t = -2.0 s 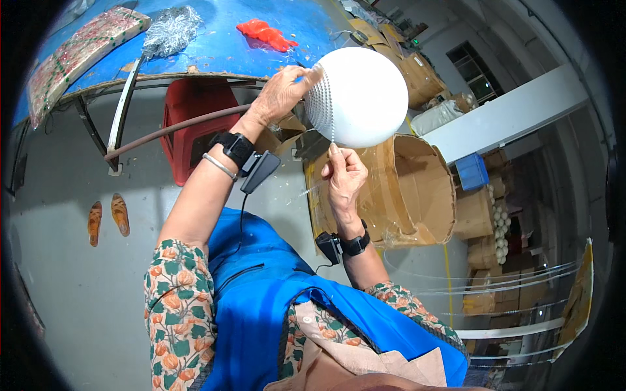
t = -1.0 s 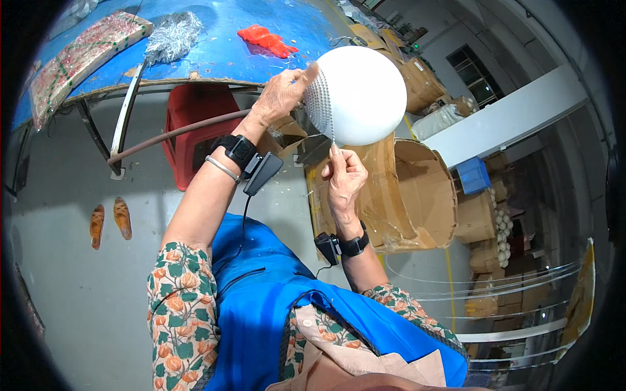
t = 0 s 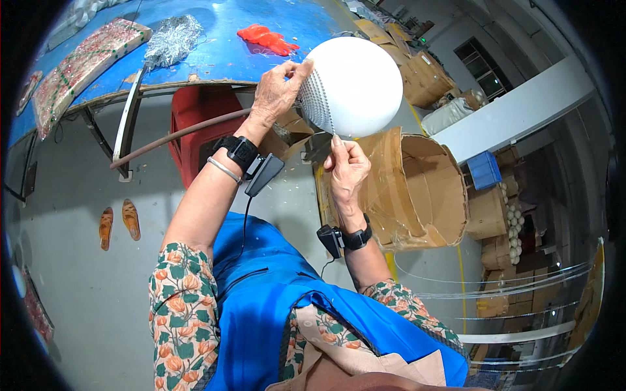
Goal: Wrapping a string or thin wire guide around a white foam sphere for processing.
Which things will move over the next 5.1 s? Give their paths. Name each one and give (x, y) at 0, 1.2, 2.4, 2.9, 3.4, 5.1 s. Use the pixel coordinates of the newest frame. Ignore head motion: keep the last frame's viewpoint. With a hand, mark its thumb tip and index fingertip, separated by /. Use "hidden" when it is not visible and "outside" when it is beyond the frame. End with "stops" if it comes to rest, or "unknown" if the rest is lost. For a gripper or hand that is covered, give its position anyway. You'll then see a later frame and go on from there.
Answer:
left hand: (312, 69)/(296, 68) (322, 85)/(301, 70) (320, 77)/(292, 61) (324, 73)/(301, 68) (328, 92)/(297, 71) (329, 87)/(302, 75)

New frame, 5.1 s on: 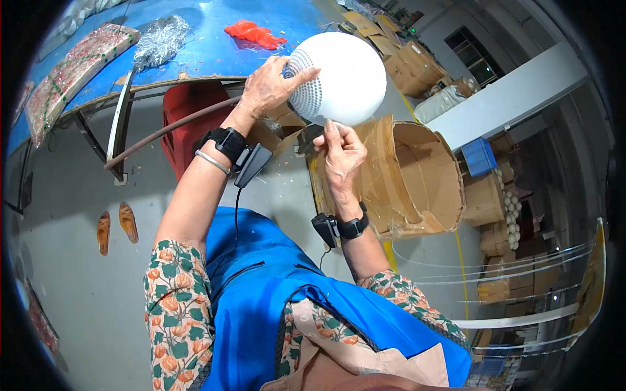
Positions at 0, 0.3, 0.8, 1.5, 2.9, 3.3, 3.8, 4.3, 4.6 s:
left hand: (317, 76)/(290, 66) (318, 83)/(292, 67) (324, 79)/(292, 67) (307, 78)/(280, 57) (302, 69)/(274, 55) (309, 73)/(277, 58) (308, 74)/(277, 61) (315, 74)/(282, 56) (317, 77)/(283, 59)
right hand: (330, 125)/(325, 127) (320, 118)/(328, 114) (322, 118)/(332, 115) (315, 121)/(320, 122) (306, 125)/(313, 123) (306, 117)/(308, 121) (303, 119)/(305, 123) (308, 114)/(309, 119) (309, 116)/(309, 123)

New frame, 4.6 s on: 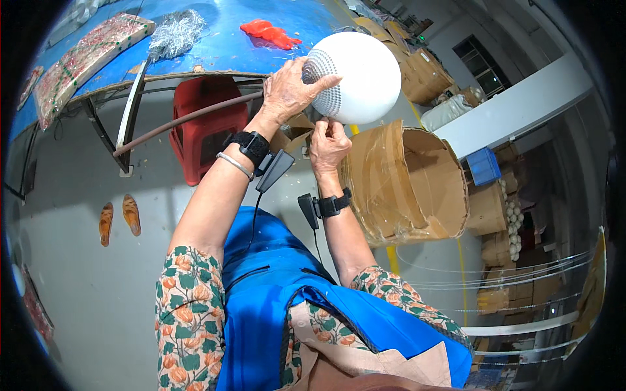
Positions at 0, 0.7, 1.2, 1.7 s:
right hand: (325, 119)/(324, 127) (332, 139)/(329, 141) (337, 128)/(329, 131) (317, 127)/(315, 122)

